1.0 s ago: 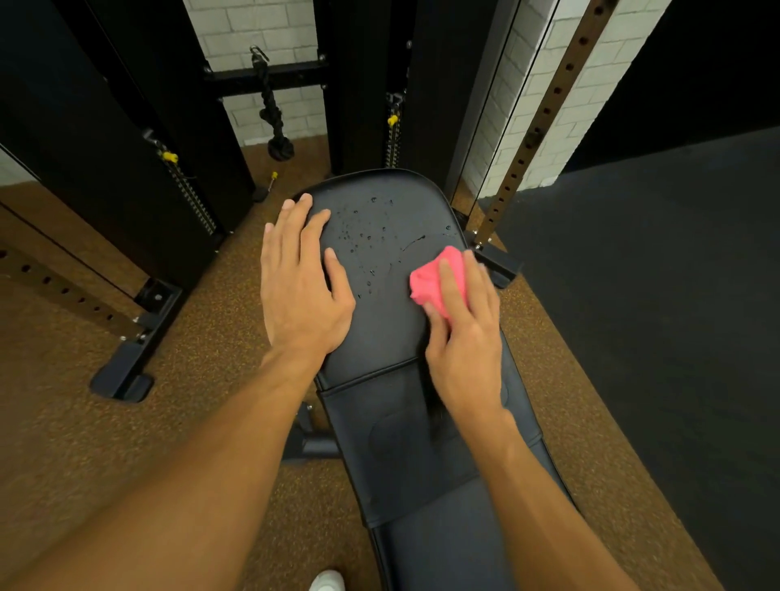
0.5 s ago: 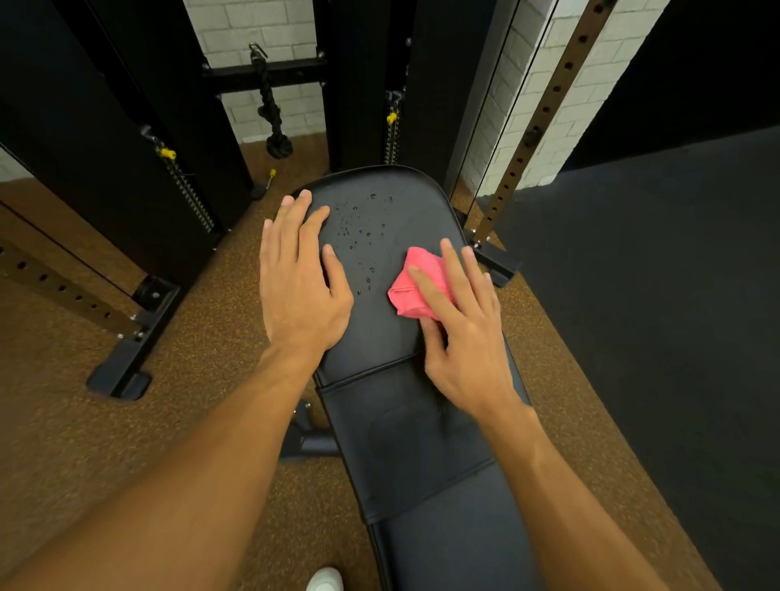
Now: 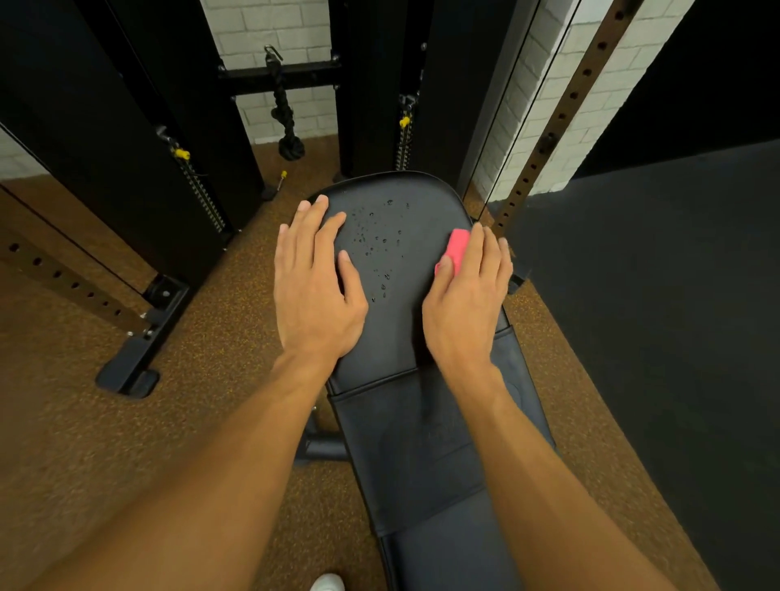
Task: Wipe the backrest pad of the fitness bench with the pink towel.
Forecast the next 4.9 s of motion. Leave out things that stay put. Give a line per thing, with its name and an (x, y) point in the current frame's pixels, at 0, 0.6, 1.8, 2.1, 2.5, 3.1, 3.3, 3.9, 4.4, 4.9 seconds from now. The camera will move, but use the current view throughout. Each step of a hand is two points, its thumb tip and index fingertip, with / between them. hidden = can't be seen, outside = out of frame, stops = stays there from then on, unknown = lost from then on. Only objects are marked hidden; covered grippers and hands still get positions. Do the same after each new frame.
pink towel: (457, 253) (431, 248) (395, 323) (482, 293) (482, 249) (447, 182) (401, 168) (383, 188) (365, 190) (372, 203)
left hand: (338, 250)/(332, 212) (327, 253)/(327, 212) (315, 255)/(309, 214) (337, 248)/(316, 204) (338, 247)/(314, 204) (335, 248)/(314, 204) (337, 247)/(314, 204) (335, 246)/(313, 204) (320, 250)/(306, 206) (359, 196)/(369, 172)
right hand: (452, 256)/(486, 229) (420, 253)/(433, 214) (394, 346)/(386, 298) (472, 303)/(489, 261) (479, 217)/(465, 229) (443, 168)/(435, 191) (397, 155)/(390, 173) (377, 193)/(372, 163) (359, 206)/(363, 160) (409, 269)/(382, 218)

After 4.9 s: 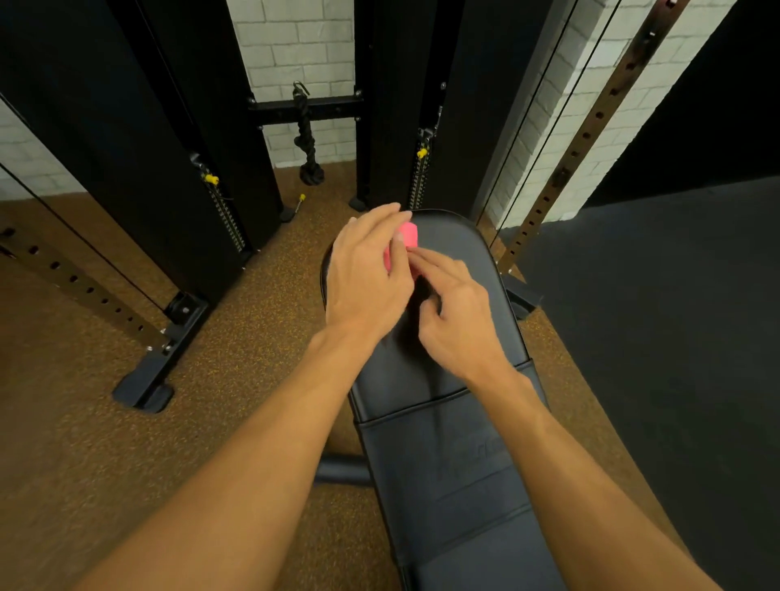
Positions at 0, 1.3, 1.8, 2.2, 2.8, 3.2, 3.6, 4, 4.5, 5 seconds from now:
pink towel: (403, 241) (352, 223) (359, 312) (380, 231) (344, 357) (355, 431) outside outside outside outside
left hand: (393, 235)/(402, 212) (355, 210)/(343, 226) (375, 332)/(329, 290) (388, 242)/(357, 196) (354, 358)/(308, 333) (371, 440)/(321, 395) outside outside outside outside
right hand: (436, 303)/(411, 254) (450, 254)/(458, 218) (452, 255)/(459, 219) (452, 255)/(460, 219) (449, 257)/(455, 220) (424, 358)/(409, 344) outside outside outside outside

